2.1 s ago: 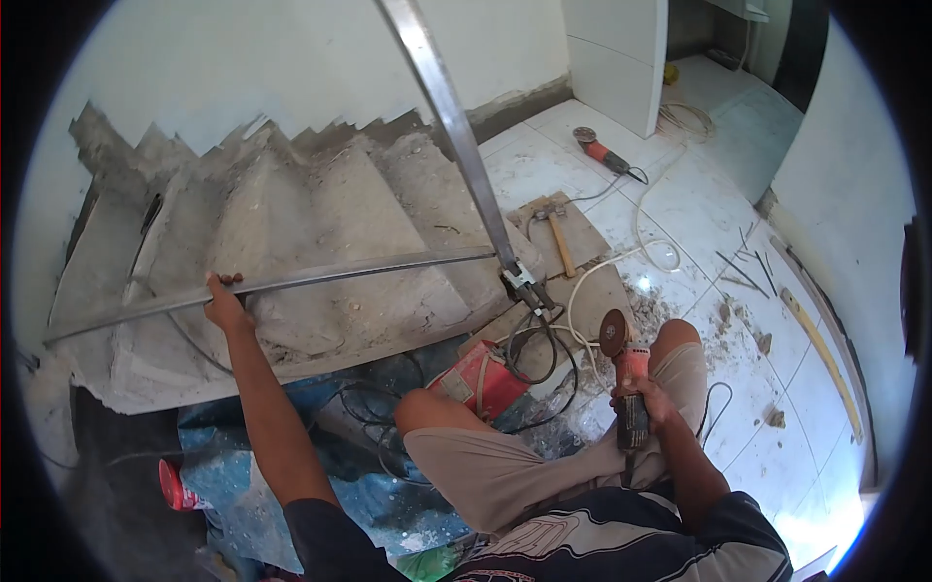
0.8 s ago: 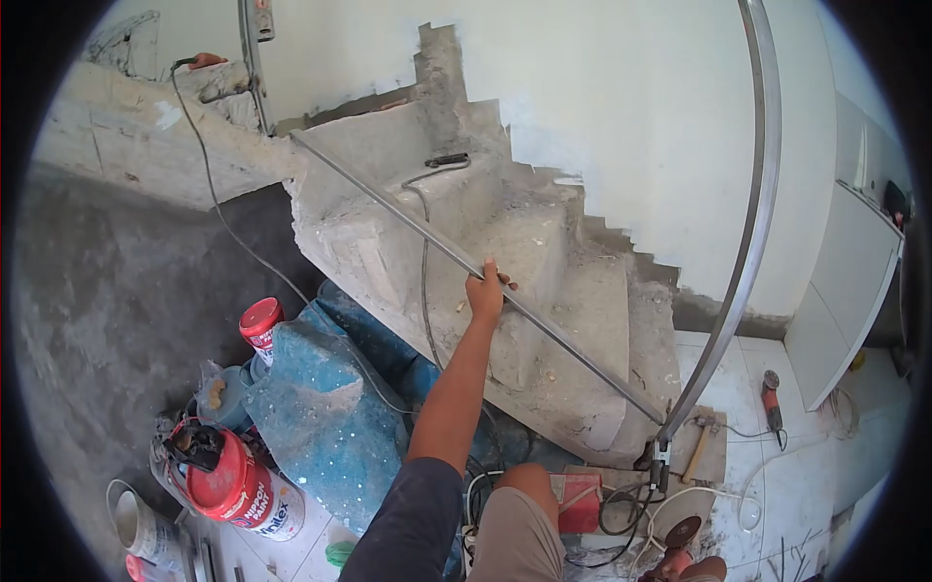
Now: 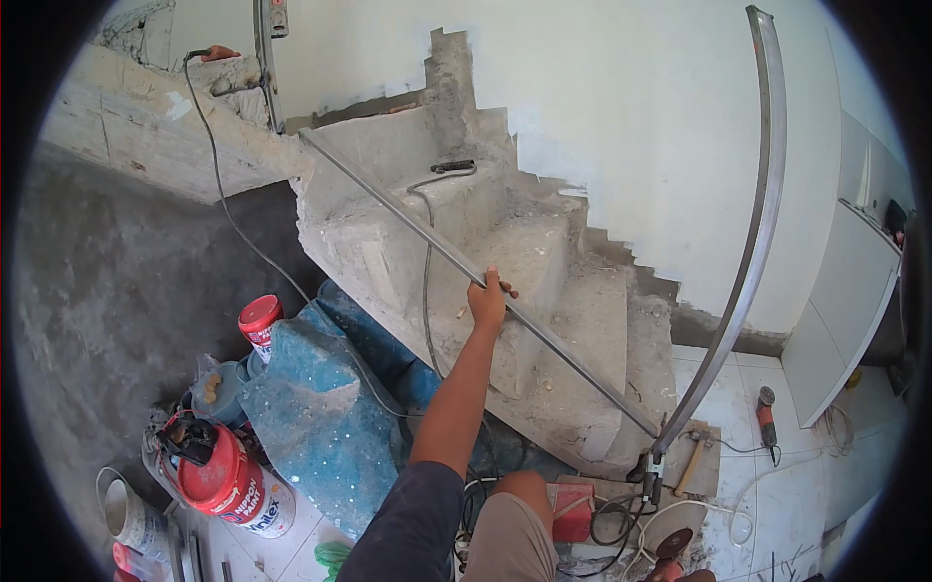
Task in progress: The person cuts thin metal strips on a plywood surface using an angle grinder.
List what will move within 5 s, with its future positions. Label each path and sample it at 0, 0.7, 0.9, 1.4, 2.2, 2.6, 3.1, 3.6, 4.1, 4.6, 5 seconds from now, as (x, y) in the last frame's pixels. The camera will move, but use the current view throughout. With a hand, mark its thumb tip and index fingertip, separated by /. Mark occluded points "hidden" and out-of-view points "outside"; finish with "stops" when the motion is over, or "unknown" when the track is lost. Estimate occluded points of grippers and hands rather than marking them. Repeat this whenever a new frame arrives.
long thin square metal tube: (481, 281) (481, 280) (495, 292) (519, 314) (522, 317) (523, 316) (515, 312) (494, 289) (505, 301) stops
red and black angle grinder: (667, 569) (666, 566) (656, 581) (660, 578) (661, 579) (663, 580) (660, 579) (652, 581) (656, 576) stops
right hand: (676, 491)/(662, 501) (653, 493)/(641, 502) (660, 565)/(645, 572) (658, 576)/(651, 577) (655, 577)/(650, 577) (657, 580)/(652, 580) (654, 581)/outside (655, 579)/outside (652, 579)/outside (654, 577)/(646, 579) (657, 577)/(647, 580)

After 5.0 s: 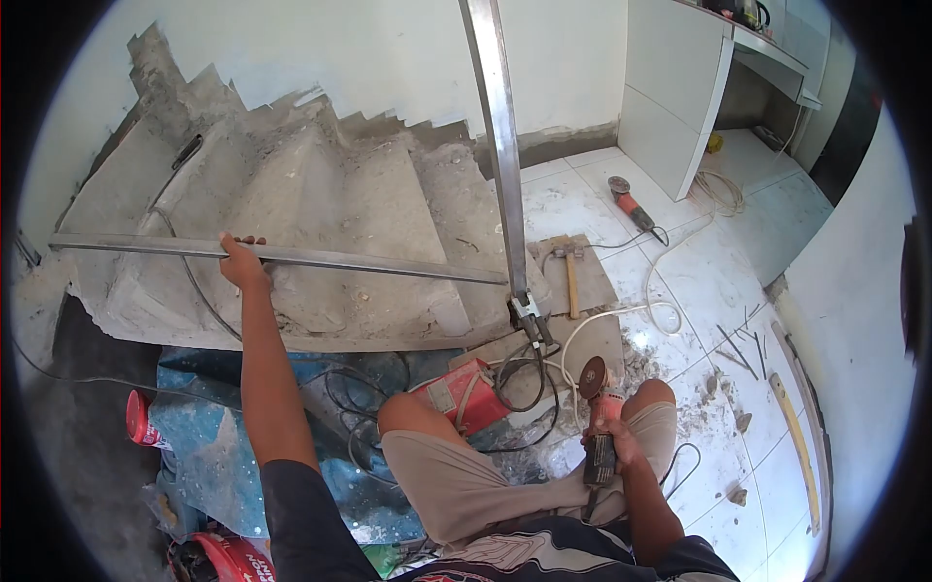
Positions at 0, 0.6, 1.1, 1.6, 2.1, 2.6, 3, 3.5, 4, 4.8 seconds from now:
long thin square metal tube: (269, 253) (270, 266) hidden hidden hidden hidden hidden outside outside outside
red and black angle grinder: (604, 419) (605, 441) (789, 470) (807, 551) hidden hidden hidden outside outside outside
right hand: (600, 421)/(593, 427) (604, 453)/(589, 456) (784, 545)/(755, 479) unknown

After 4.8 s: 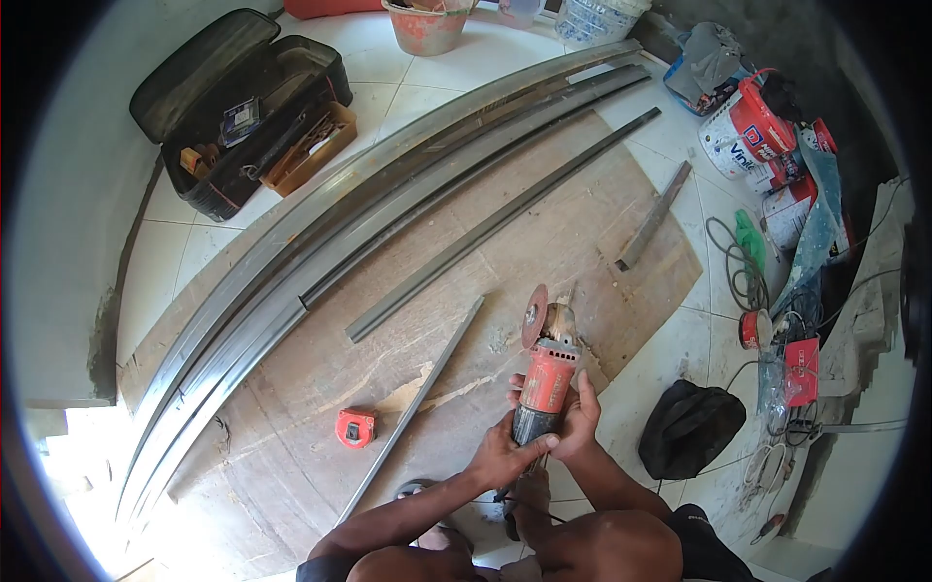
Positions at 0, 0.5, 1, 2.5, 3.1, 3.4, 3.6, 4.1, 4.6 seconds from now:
long thin square metal tube: (384, 455) (384, 455) (384, 455) (412, 432) stops
red and black angle grinder: (546, 378) (561, 377) (561, 374) (552, 345) stops
left hand: (554, 440)/(531, 423) (568, 433)/(545, 408) (557, 435)/(533, 415) (450, 385)/(446, 370) stops
right hand: (584, 370)/(535, 363) (591, 370)/(549, 368) (553, 381)/(551, 371) (540, 366)/(546, 346) (539, 362)/(543, 342) stops

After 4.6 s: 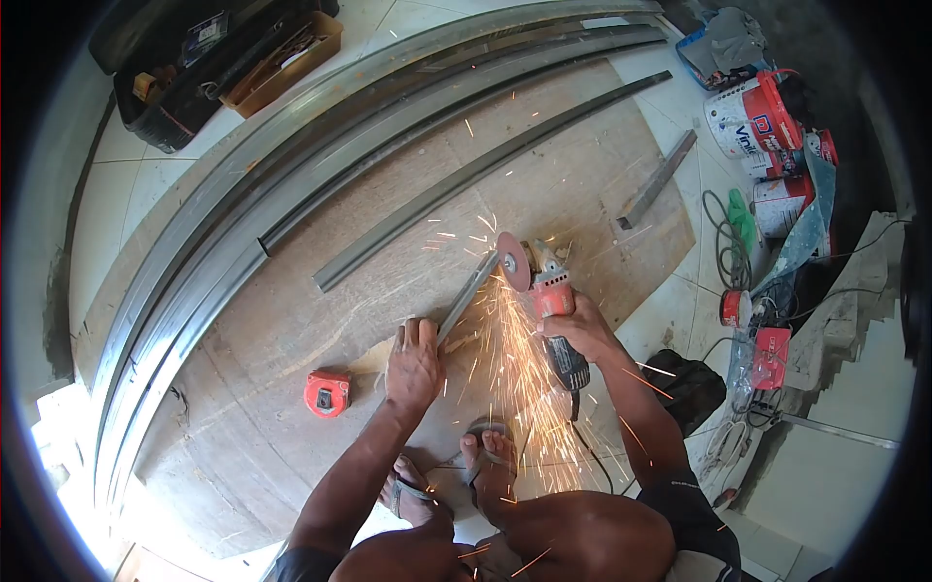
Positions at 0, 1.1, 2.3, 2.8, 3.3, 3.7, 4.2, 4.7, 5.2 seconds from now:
red and black angle grinder: (553, 303) (547, 305) (550, 322) (541, 322) (540, 318) (539, 316) (546, 326) (544, 314) (543, 313)
left hand: (440, 344)/(430, 334) (441, 345)/(431, 333) (463, 334)/(445, 352) (459, 337)/(444, 353) (457, 339)/(447, 354) (456, 343)/(441, 358) stops
right hand: (540, 327)/(538, 303) (534, 331)/(538, 312) (539, 349)/(549, 314) (535, 348)/(554, 317) (535, 346)/(557, 309) (533, 345)/(559, 313) (546, 350)/(566, 319) (547, 342)/(567, 309) (543, 346)/(565, 307)

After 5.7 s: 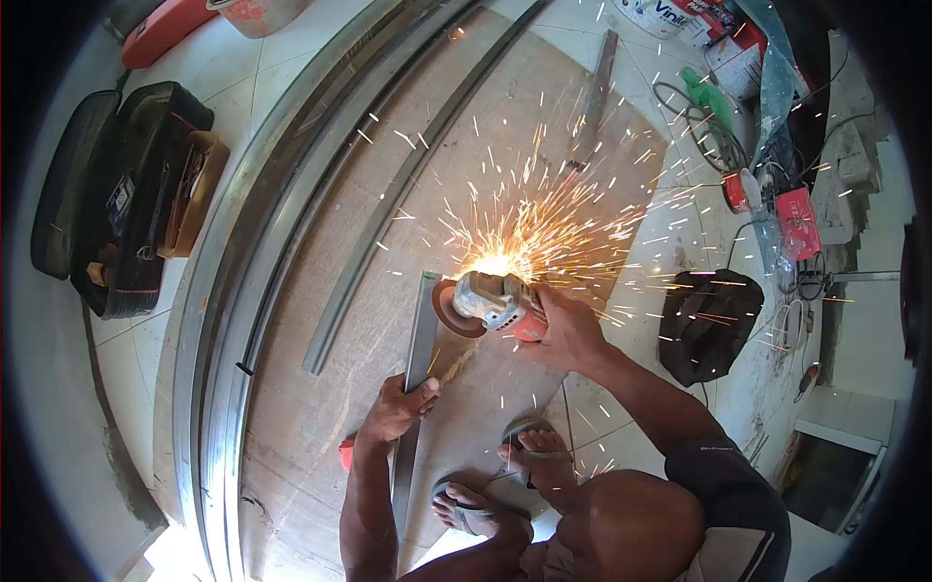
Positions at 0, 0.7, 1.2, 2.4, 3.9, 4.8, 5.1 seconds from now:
long thin square metal tube: (408, 448) (408, 450) (409, 449) (409, 453) (398, 453) (394, 483) (392, 474)
red and black angle grinder: (511, 311) (510, 310) (507, 310) (509, 310) (539, 308) (509, 277) (497, 270)
left hand: (439, 377)/(432, 398) (441, 380)/(431, 401) (441, 380)/(431, 403) (443, 383)/(434, 404) (439, 392)/(436, 380) (433, 413)/(423, 407) (432, 411)/(426, 412)
right hand: (523, 343)/(532, 291) (523, 343)/(533, 293) (523, 346)/(529, 287) (523, 340)/(526, 284) (558, 333)/(565, 290) (543, 302)/(512, 275) (529, 295)/(500, 273)

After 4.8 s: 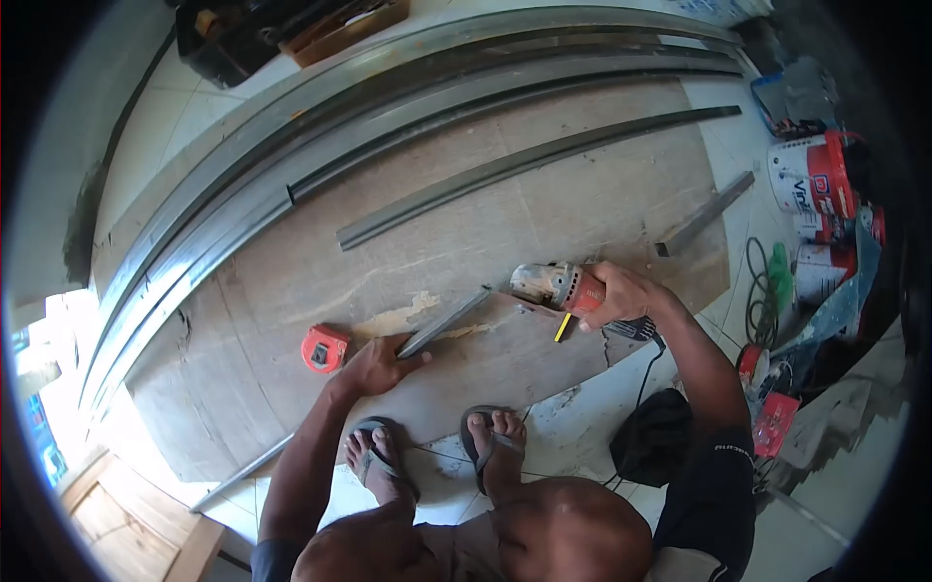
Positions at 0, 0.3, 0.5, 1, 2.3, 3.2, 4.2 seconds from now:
red and black angle grinder: (574, 292) (570, 280) (571, 280) (570, 278) (561, 271) (567, 281) (544, 338)
right hand: (588, 330)/(574, 293) (583, 317)/(567, 285) (582, 317)/(566, 283) (583, 317)/(563, 273) (578, 307)/(558, 264) (578, 315)/(563, 272) (537, 368)/(564, 334)

